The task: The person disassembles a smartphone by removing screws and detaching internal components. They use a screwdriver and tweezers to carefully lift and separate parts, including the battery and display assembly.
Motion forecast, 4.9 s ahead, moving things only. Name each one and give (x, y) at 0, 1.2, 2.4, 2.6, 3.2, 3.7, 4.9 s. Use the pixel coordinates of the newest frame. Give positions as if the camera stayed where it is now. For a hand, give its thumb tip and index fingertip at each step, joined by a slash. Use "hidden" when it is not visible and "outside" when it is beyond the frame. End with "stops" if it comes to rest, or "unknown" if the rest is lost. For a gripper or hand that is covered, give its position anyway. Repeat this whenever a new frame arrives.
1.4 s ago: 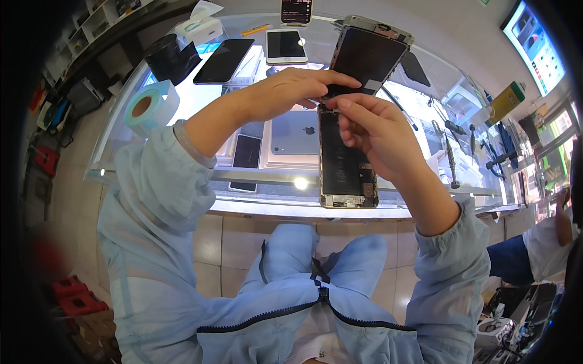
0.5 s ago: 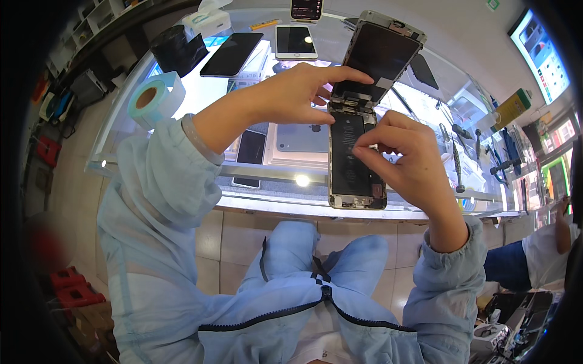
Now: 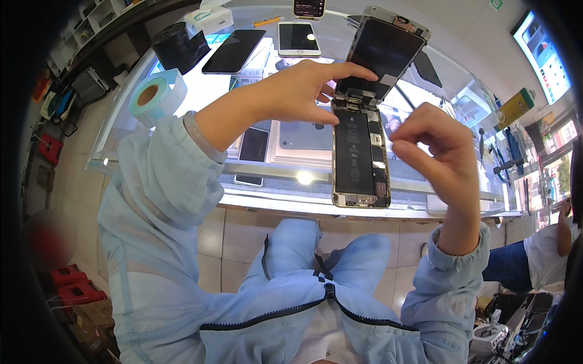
right hand: (395, 148)/(398, 140) (351, 135)/(353, 128) (342, 135)/(346, 129) (340, 135)/(345, 129) (355, 138)/(358, 132) (343, 137)/(344, 129) (446, 77)/(442, 73)

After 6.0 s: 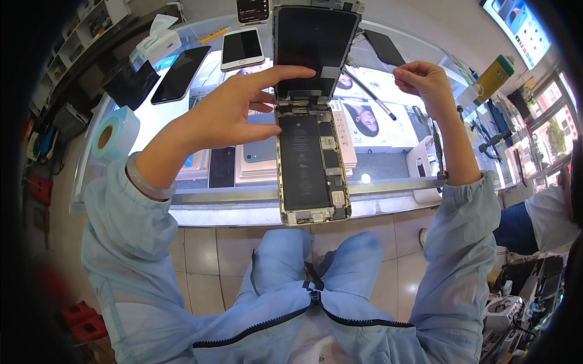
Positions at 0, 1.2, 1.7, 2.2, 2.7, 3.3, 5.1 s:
opened smartphone with raised display: (306, 115) hidden (304, 113) (306, 115) (308, 116) (300, 131) (295, 129)
silver precision screwdriver: (437, 147) (437, 147) (437, 147) (437, 147) (448, 150) (429, 99) (333, 83)
right hand: (397, 70)/(395, 70) (401, 74)/(398, 69) (408, 67)/(408, 64) (435, 137)/(443, 132) (450, 136)/(440, 128) (411, 105)/(402, 90) (318, 105)/(363, 25)

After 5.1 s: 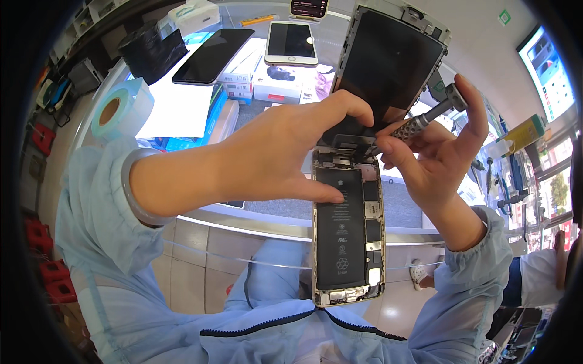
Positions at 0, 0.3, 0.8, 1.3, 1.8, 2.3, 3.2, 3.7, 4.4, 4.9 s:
silver precision screwdriver: (412, 126) (412, 125) (410, 126) (411, 128) (412, 126) (427, 132) (424, 131) stops
right hand: (382, 142)/(458, 71) (384, 140)/(457, 72) (392, 148)/(456, 71) (403, 145)/(459, 71) (403, 145)/(457, 72) (405, 145)/(473, 74) (401, 142)/(469, 75) (396, 150)/(466, 76) (407, 147)/(469, 77) (406, 148)/(467, 69)

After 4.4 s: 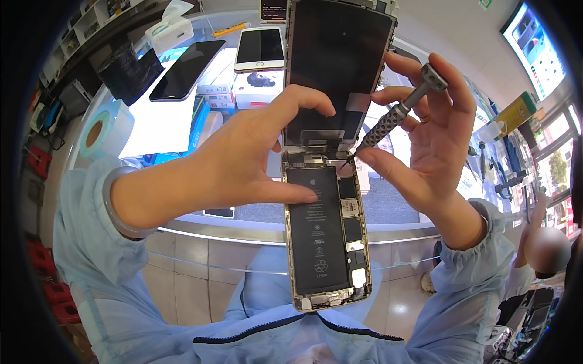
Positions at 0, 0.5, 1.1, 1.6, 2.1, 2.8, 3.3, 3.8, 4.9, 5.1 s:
silver precision screwdriver: (390, 121) (387, 117) (388, 115) (397, 111) (396, 110) (394, 117) (397, 117) (413, 111) (392, 128) (390, 135)
right hand: (375, 139)/(430, 50) (372, 139)/(428, 43) (368, 140)/(423, 48) (375, 130)/(429, 48) (374, 130)/(428, 48) (377, 144)/(428, 49) (378, 139)/(435, 47) (384, 132)/(450, 49) (367, 157)/(436, 51) (363, 158)/(438, 51)

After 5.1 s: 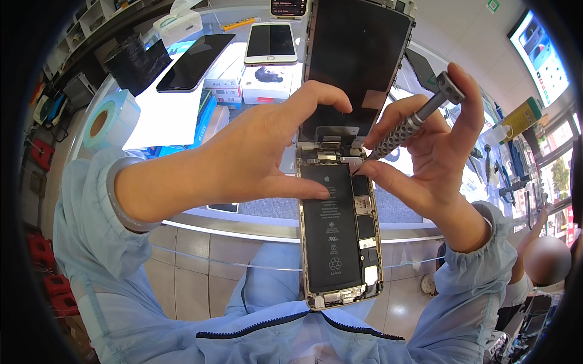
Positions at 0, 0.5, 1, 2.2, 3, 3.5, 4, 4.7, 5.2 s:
silver precision screwdriver: (402, 132) (401, 126) (397, 121) (409, 118) (409, 122) (403, 113) (397, 123) (401, 122) (455, 69)
right hand: (373, 155)/(450, 51) (375, 153)/(442, 48) (374, 155)/(431, 45) (379, 139)/(440, 51) (378, 139)/(442, 50) (383, 140)/(433, 45) (376, 153)/(427, 44) (376, 156)/(434, 41) (430, 85)/(457, 37)

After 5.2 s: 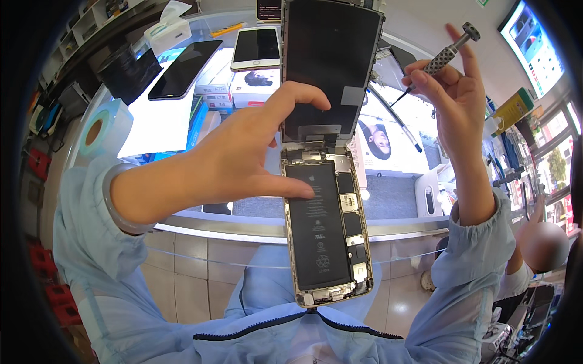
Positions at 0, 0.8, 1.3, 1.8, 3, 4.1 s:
silver precision screwdriver: (438, 62) (437, 63) (415, 56) (420, 61) (415, 155) (381, 167)
right hand: (413, 79)/(440, 30) (426, 54)/(433, 55) (402, 53)/(407, 52) (398, 61)/(409, 53) (367, 158)/(364, 140) (348, 173)/(349, 158)

